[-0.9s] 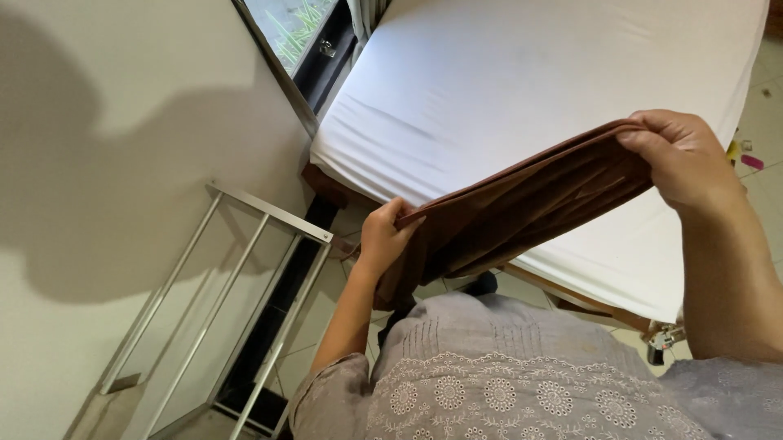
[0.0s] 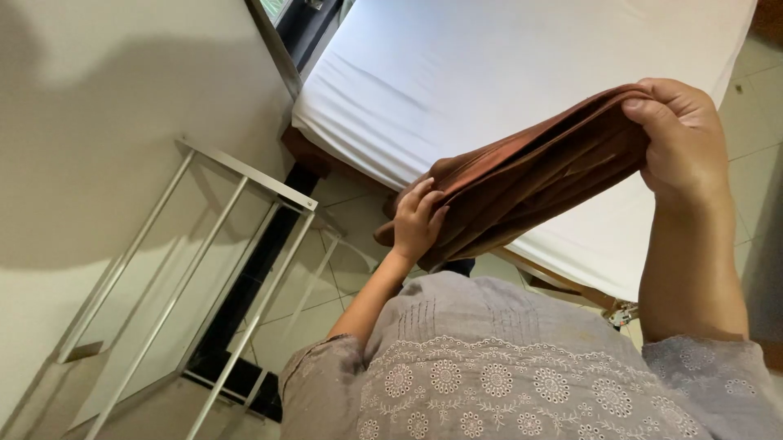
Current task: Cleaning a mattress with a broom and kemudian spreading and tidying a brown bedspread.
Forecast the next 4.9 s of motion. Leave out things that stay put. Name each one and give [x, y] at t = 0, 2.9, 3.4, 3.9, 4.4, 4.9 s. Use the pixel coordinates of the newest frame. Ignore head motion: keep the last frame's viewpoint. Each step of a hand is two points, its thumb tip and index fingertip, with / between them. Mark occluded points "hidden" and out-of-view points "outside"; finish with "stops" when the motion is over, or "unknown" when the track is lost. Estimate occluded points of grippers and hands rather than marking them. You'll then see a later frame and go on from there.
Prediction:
brown bedspread: [526, 181] [571, 210] [545, 205] [473, 208] [460, 197] [432, 169]
left hand: [442, 206]/[435, 189] [443, 234]/[434, 215] [464, 197]/[464, 189] [357, 138]/[363, 143] [432, 231]/[426, 200] [450, 154]/[449, 130]
right hand: [629, 101]/[617, 110] [718, 154]/[693, 158] [663, 155]/[646, 164] [608, 182]/[599, 190] [429, 209]/[412, 205] [468, 169]/[469, 122]

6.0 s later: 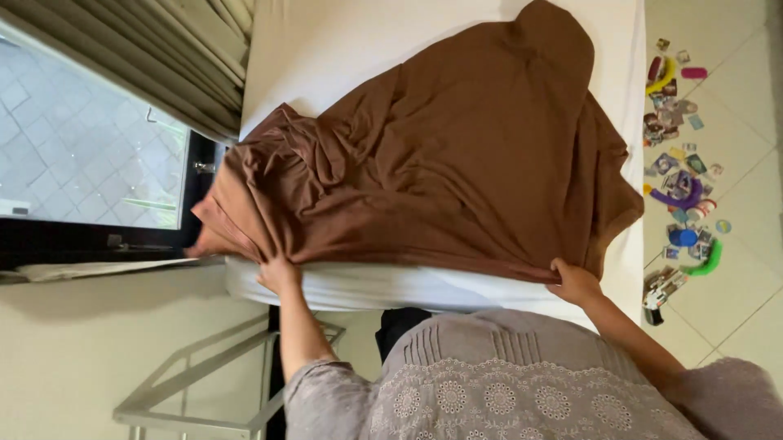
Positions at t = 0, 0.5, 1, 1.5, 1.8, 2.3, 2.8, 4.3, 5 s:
brown bedspread: [440, 165] [445, 112] [448, 43] [459, 149] [448, 159] [448, 156] [447, 158] outside [508, 115]
left hand: [289, 264]/[283, 258] [228, 93]/[229, 92] [110, 136]/[109, 140] [315, 259]/[296, 257] [437, 259]/[436, 270] [430, 230]/[447, 255] [410, 241]/[419, 256] outside [365, 203]/[340, 189]
right hand: [544, 283]/[555, 264] [669, 110]/[653, 101] outside [589, 282]/[597, 279] [605, 253]/[612, 249] [660, 253]/[678, 250] [665, 271]/[674, 271] outside [667, 248]/[675, 239]

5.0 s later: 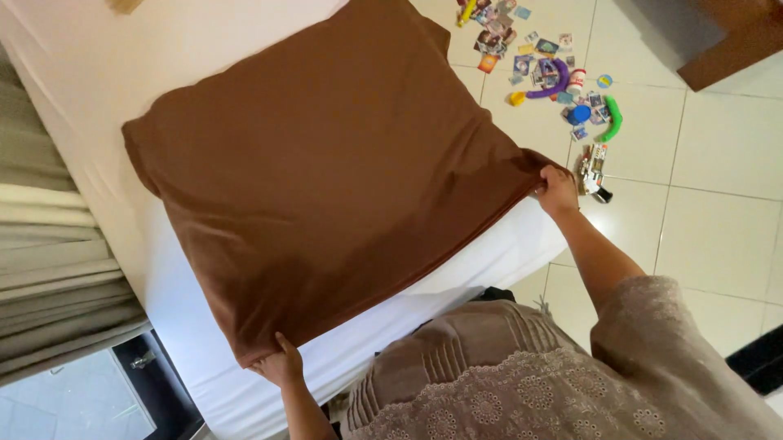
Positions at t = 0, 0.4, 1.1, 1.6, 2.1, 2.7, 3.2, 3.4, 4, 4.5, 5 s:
brown bedspread: [336, 177] [346, 183] [354, 198] [354, 208] [358, 216] [331, 235] [337, 230] [341, 247] [340, 222] [322, 233] [321, 237]
left hand: [278, 330]/[253, 332] [272, 354]/[252, 363] [335, 369]/[314, 367] [335, 371]/[315, 359] [356, 376]/[343, 362] [356, 329]/[361, 310] [247, 315]/[244, 300] [212, 346]/[210, 330] [263, 357]/[260, 345] [241, 348]/[236, 338] [259, 361]/[256, 354]
right hand: [543, 182]/[543, 172] [577, 195]/[578, 186] [514, 251]/[519, 259] [523, 250]/[516, 247] [495, 272]/[489, 276] [369, 340]/[367, 332] [383, 341]/[385, 333] [384, 330]/[382, 322] [387, 312]/[375, 303] [377, 308]/[369, 301] [358, 335]/[365, 327]

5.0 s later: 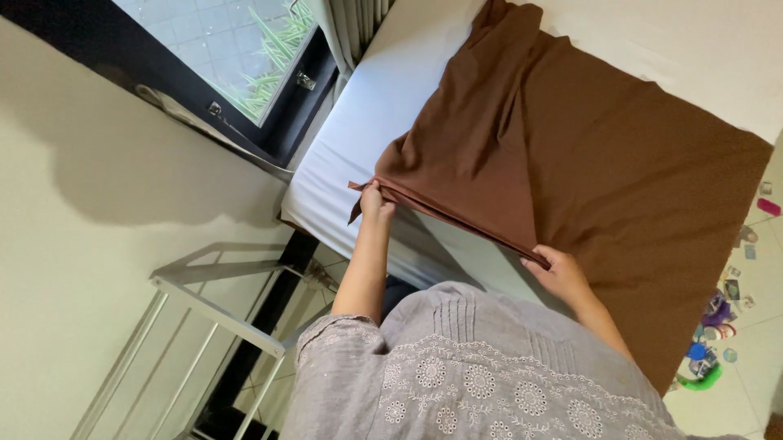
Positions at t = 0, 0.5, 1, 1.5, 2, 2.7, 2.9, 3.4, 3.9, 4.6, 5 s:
brown bedspread: [581, 183] [566, 177] [572, 173] [561, 179] [546, 171] [507, 165] [504, 180] [474, 191] [463, 183] [495, 186] [506, 185]
left hand: [374, 178]/[379, 173] [381, 207]/[374, 205] [386, 169]/[394, 169] [350, 145]/[353, 144] [340, 123]/[354, 122] [248, 95]/[258, 91] [255, 142]/[270, 135] [226, 130]/[238, 126] [284, 196]/[282, 201] [428, 285]/[443, 280] [438, 275]/[447, 273]
right hand: [523, 263]/[526, 264] [530, 261]/[532, 258] [539, 256]/[541, 254] [513, 268]/[518, 263] [488, 260]/[494, 258] [453, 258]/[457, 252] [434, 262]/[436, 257] [417, 275]/[419, 276] [408, 299]/[414, 291] [575, 357]/[561, 352] [629, 371]/[622, 363]

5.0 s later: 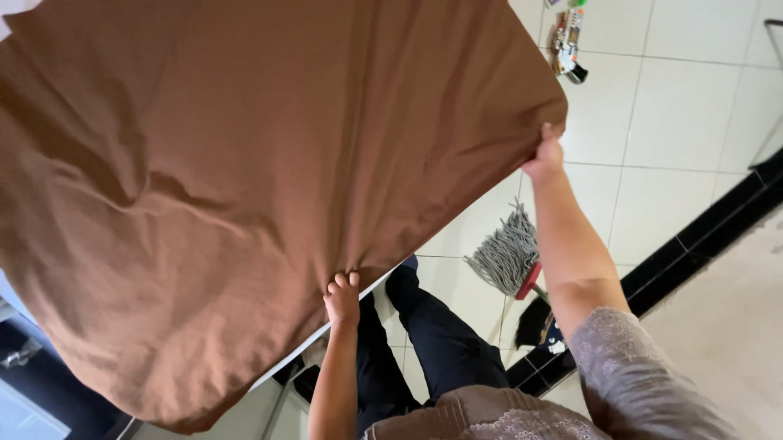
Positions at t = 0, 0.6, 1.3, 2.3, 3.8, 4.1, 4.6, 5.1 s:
brown bedspread: [263, 165] [284, 168] [255, 154] [242, 193] [281, 161] [256, 163] [227, 173] [189, 175]
left hand: [349, 287]/[350, 275] [378, 304]/[380, 292] [224, 328]/[219, 326] [118, 359]/[132, 358] outside outside outside outside
right hand: [547, 120]/[536, 116] [609, 119]/[605, 113] [365, 230]/[369, 213] [204, 258]/[197, 237] [185, 266]/[168, 197] [185, 266]/[165, 197] [186, 263]/[162, 193] [124, 287]/[84, 236]

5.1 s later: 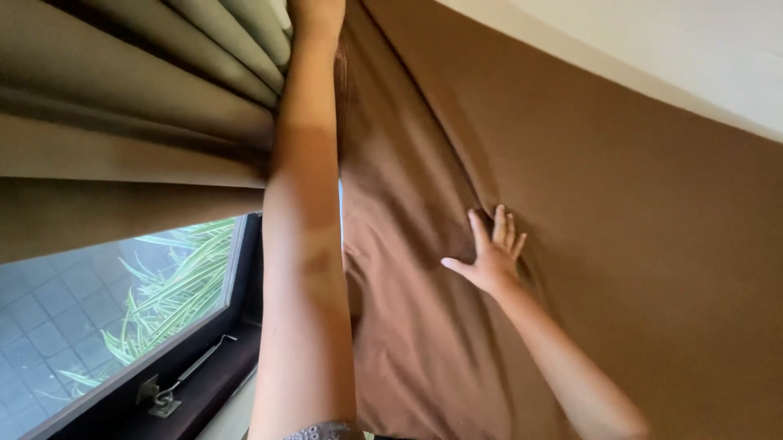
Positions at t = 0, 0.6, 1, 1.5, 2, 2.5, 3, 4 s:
brown bedspread: [557, 244] [550, 253] [536, 260] [539, 268] [539, 272] [519, 256] [508, 264] [525, 287]
left hand: outside [378, 152]/[349, 132] [372, 264]/[351, 253] [328, 241]/[319, 245] [284, 247]/[267, 250] [309, 332]/[295, 330] [275, 352]/[274, 349] [309, 401]/[309, 393]
right hand: [446, 264]/[476, 209] [418, 267]/[442, 210] [415, 262]/[441, 204] [428, 287]/[441, 252] [447, 316]/[473, 269] [447, 313]/[477, 263] [448, 310]/[471, 265] outside/[585, 437]

